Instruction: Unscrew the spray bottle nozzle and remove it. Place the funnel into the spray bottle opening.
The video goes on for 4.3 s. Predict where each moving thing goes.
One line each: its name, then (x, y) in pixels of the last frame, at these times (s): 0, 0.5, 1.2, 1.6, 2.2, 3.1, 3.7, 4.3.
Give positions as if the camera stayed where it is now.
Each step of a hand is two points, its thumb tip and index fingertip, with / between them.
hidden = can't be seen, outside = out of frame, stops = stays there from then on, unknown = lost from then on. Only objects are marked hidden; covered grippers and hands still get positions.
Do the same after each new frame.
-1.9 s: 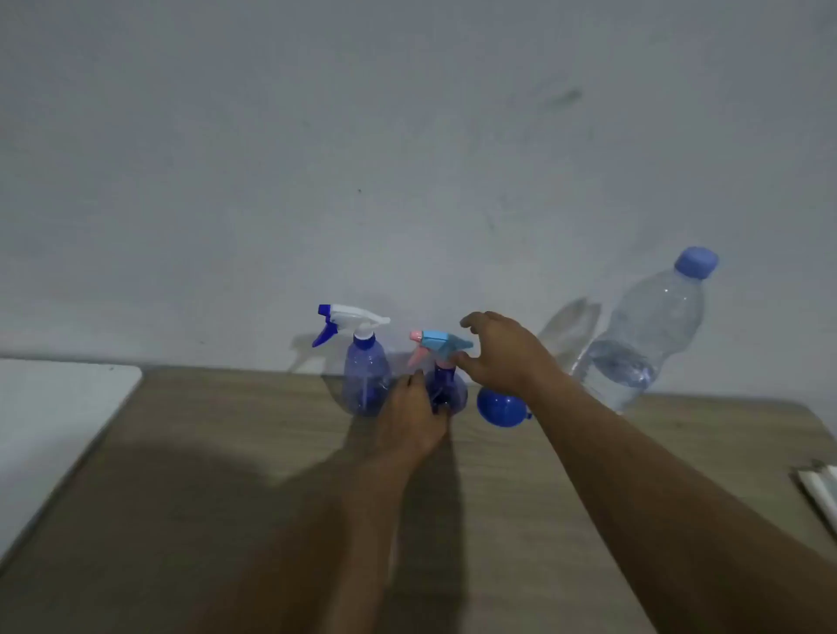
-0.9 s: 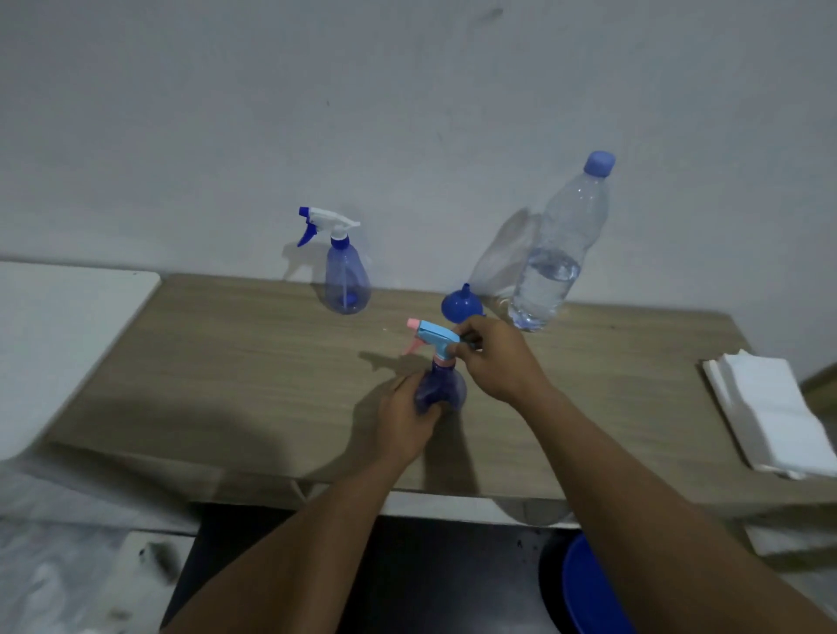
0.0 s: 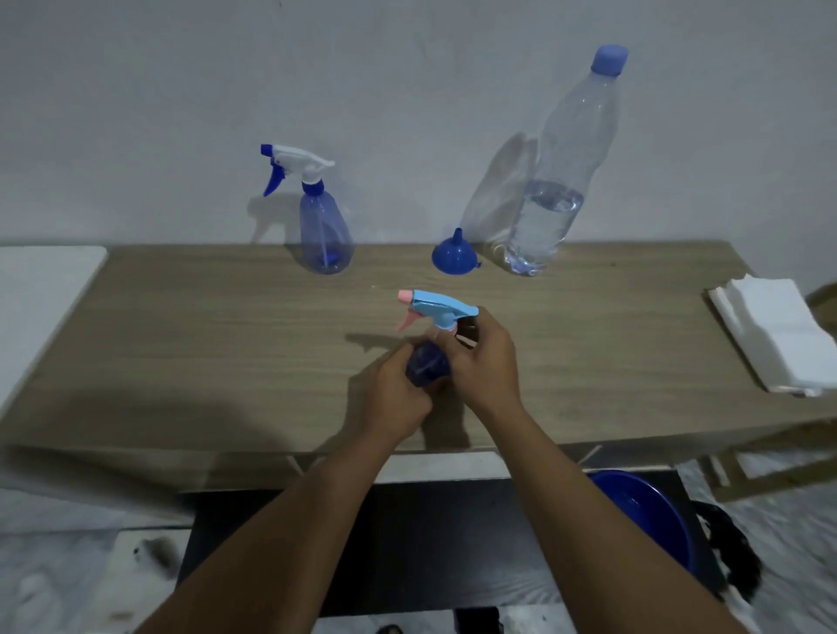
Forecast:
small purple spray bottle body: (429, 363) (435, 362) (435, 362) (434, 364) (440, 364) (441, 352) stops
blue and pink spray nozzle: (441, 309) (456, 320) (458, 317) (460, 318) (452, 304) (508, 324) (510, 330) (512, 336)
left hand: (446, 381)/(435, 352) (455, 381)/(443, 341) (458, 382)/(442, 335) (457, 382)/(445, 338) (456, 379)/(442, 348) (458, 379)/(439, 336) (455, 368)/(444, 324) (457, 369)/(426, 322)
right hand: (437, 330)/(444, 317) (447, 333)/(448, 317) (448, 331)/(448, 313) (446, 335)/(454, 301) (459, 316)/(463, 274) (518, 334)/(520, 315) (495, 299)/(506, 274) (446, 263)/(460, 238)

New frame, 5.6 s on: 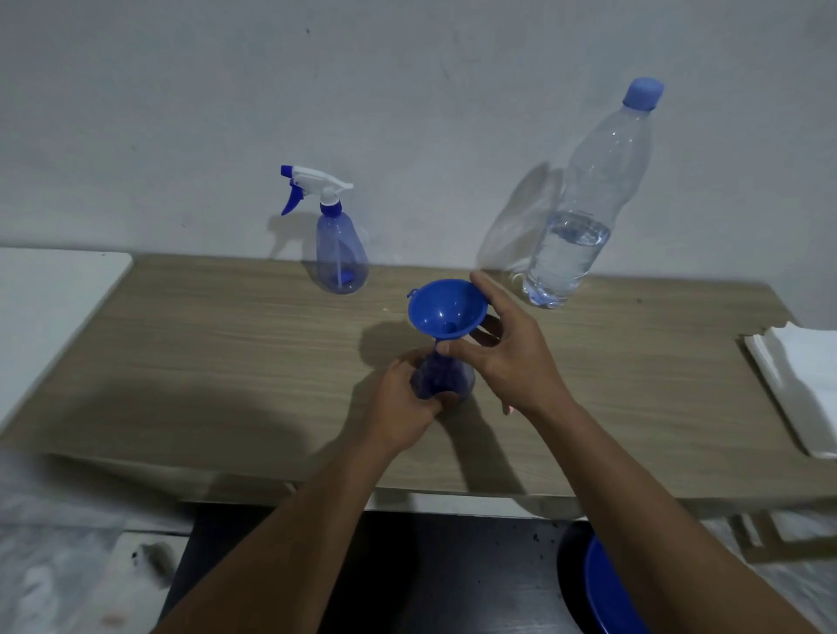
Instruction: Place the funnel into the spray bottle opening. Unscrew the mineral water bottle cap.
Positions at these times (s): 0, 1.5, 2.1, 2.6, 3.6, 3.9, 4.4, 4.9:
clear mineral water bottle: (590, 204) (598, 193) (631, 228) (693, 295) (669, 298) stops
light blue bottle cap: (642, 94) (651, 90) (688, 117) (786, 176) outside outside (828, 165) (833, 165)
left hand: (456, 402)/(444, 366) (636, 240)/(567, 214) (650, 272)/(593, 233) (719, 331)/(645, 283) (719, 333)/(658, 279) (708, 331)/(650, 278) stops
right hand: (441, 353)/(472, 280) (609, 150)/(661, 69) (658, 179)/(687, 99) (739, 248)/(783, 157) (779, 183)/(778, 177) (782, 186)/(772, 174) (775, 181)/(770, 178) (790, 174)/(766, 154)

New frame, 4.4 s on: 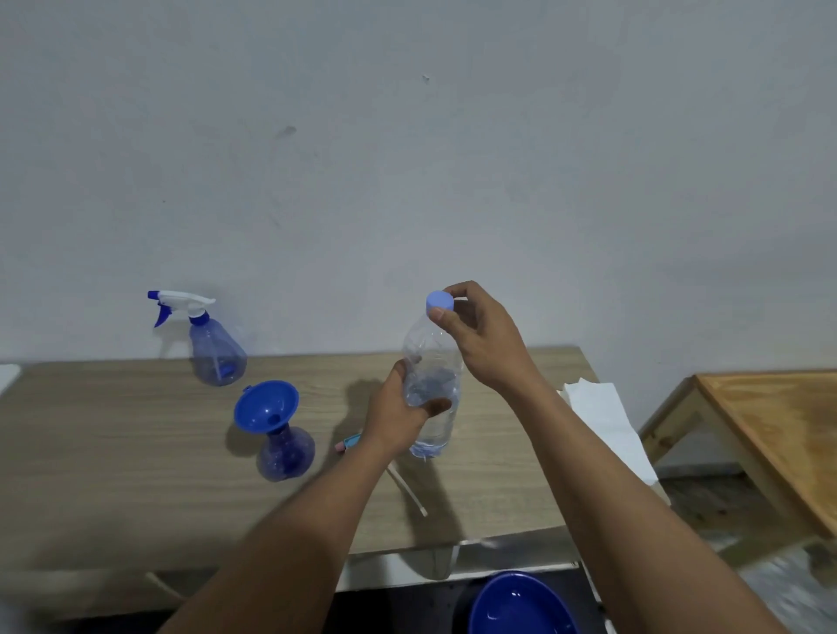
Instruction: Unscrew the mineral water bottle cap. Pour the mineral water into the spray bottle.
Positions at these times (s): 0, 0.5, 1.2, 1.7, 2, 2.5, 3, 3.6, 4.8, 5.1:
clear mineral water bottle: (432, 374) (434, 374) (434, 373) (434, 370) (432, 367) (433, 368) (426, 374) (385, 364) (399, 387) (398, 385)
light blue bottle cap: (439, 302) (441, 302) (442, 298) (492, 388) (458, 476) stops
left hand: (453, 400)/(422, 359) (454, 401)/(424, 359) (453, 400)/(425, 360) (449, 407)/(423, 366) (449, 404)/(418, 370) (446, 404)/(415, 368) (319, 408)/(227, 410) (294, 409)/(251, 403) (290, 419)/(264, 398) (289, 420)/(266, 398)
right hand: (432, 307)/(439, 303) (433, 304)/(435, 288) (434, 301)/(437, 296) (489, 392)/(491, 381) (451, 478)/(457, 467) (471, 429)/(486, 394) (402, 378)/(452, 312) (346, 364)/(324, 287) (354, 400)/(297, 357) (356, 401)/(298, 361)

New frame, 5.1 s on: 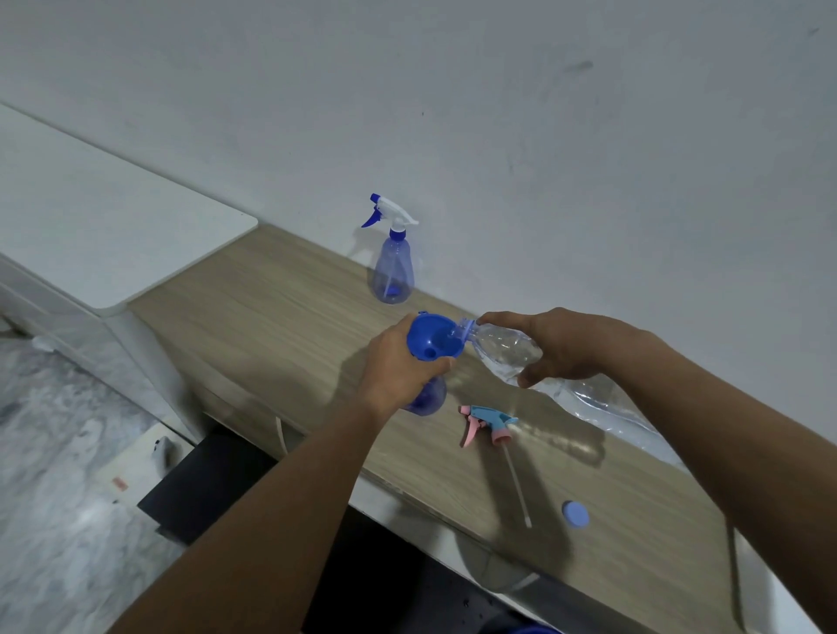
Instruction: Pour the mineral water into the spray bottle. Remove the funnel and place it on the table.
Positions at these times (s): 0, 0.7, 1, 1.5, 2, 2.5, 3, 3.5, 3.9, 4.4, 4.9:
small purple spray bottle body: (426, 393) (427, 393) (426, 394) (429, 391) (428, 391) (428, 391) (430, 393) (422, 389) (424, 389) (419, 389) (400, 380)
blue funnel: (434, 337) (434, 336) (434, 336) (434, 336) (435, 336) (437, 336) (434, 338) (423, 332) (423, 329) (430, 330) (435, 303)
clear mineral water bottle: (573, 383) (574, 380) (575, 379) (551, 365) (535, 298) (535, 305) (537, 296) stops
left hand: (450, 359)/(437, 329) (449, 359)/(437, 329) (451, 358)/(438, 327) (450, 358)/(437, 332) (453, 359)/(439, 330) (451, 361)/(439, 331) (455, 371)/(427, 306) (432, 397)/(420, 375) (430, 395)/(420, 376) (426, 395)/(422, 369) (399, 386)/(391, 371)
right hand: (520, 376)/(480, 308) (524, 376)/(483, 308) (526, 374)/(484, 307) (505, 358)/(487, 286) (516, 285)/(563, 221) (530, 297)/(582, 231) (527, 305)/(573, 251) (407, 357)/(432, 336) (408, 357)/(425, 318) (414, 353)/(420, 301) (423, 328)/(437, 296)

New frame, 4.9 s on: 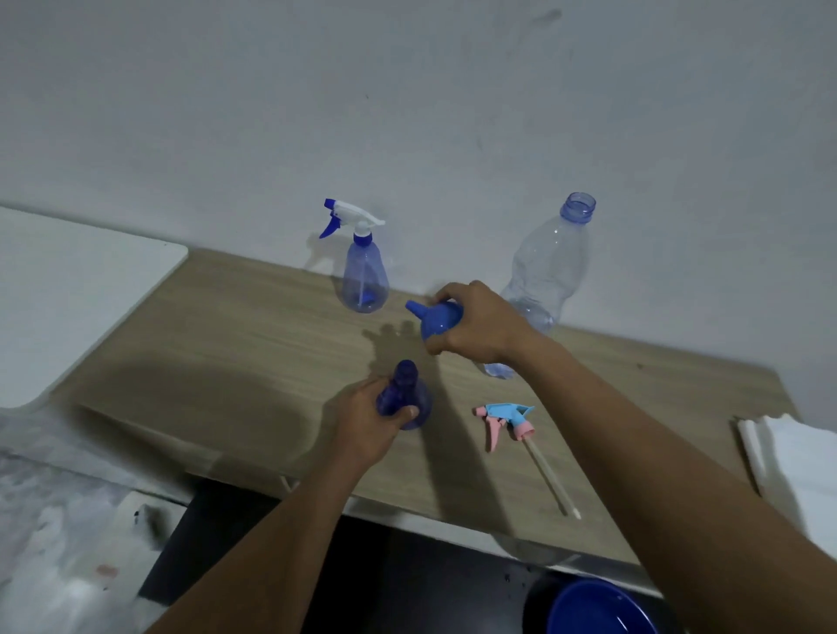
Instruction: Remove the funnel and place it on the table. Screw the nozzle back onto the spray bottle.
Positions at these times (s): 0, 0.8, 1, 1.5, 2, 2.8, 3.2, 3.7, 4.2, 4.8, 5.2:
small purple spray bottle body: (404, 397) (394, 399) (395, 400) (401, 402) (403, 408) (403, 410) (402, 410) stops
blue and pink spray nozzle: (505, 414) (505, 414) (504, 415) (501, 415) (475, 260) (407, 356) (395, 358) (401, 356) (406, 356) (411, 364) (413, 362)
blue funnel: (438, 319) (433, 363) stops
right hand: (430, 349)/(433, 308) (437, 384)/(443, 350) (473, 412)/(467, 391) (497, 426)/(503, 405) (471, 276)/(481, 255) (402, 369)/(407, 356) (397, 381)/(396, 357) (401, 381)/(402, 365) (394, 384)/(409, 373) (386, 389)/(410, 368) (399, 384)/(405, 368)

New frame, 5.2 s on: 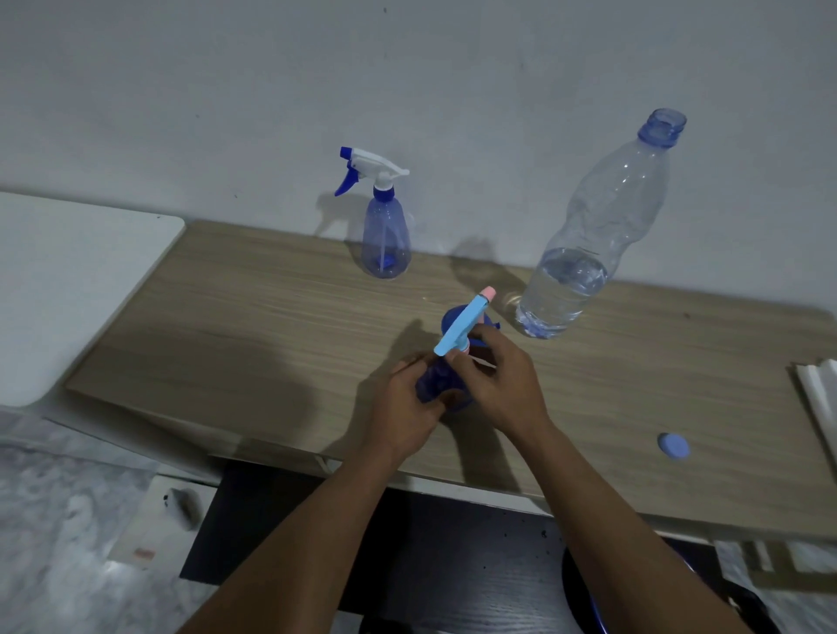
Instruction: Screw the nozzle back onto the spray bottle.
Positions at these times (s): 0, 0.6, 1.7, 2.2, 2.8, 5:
small purple spray bottle body: (443, 383) (442, 379) (453, 387) (459, 490) (491, 522) (287, 245)
blue and pink spray nozzle: (463, 327) (462, 326) (478, 320) (377, 376) (400, 396) (272, 192)
left hand: (463, 393)/(453, 353) (453, 400)/(452, 361) (437, 391)/(416, 361) (272, 382)/(225, 353) (264, 404)/(219, 367) (282, 264)/(284, 235)
right hand: (447, 352)/(453, 335) (450, 349)/(446, 337) (462, 336)/(461, 331) (373, 406)/(380, 408) (363, 419)/(404, 413) (287, 192)/(282, 180)

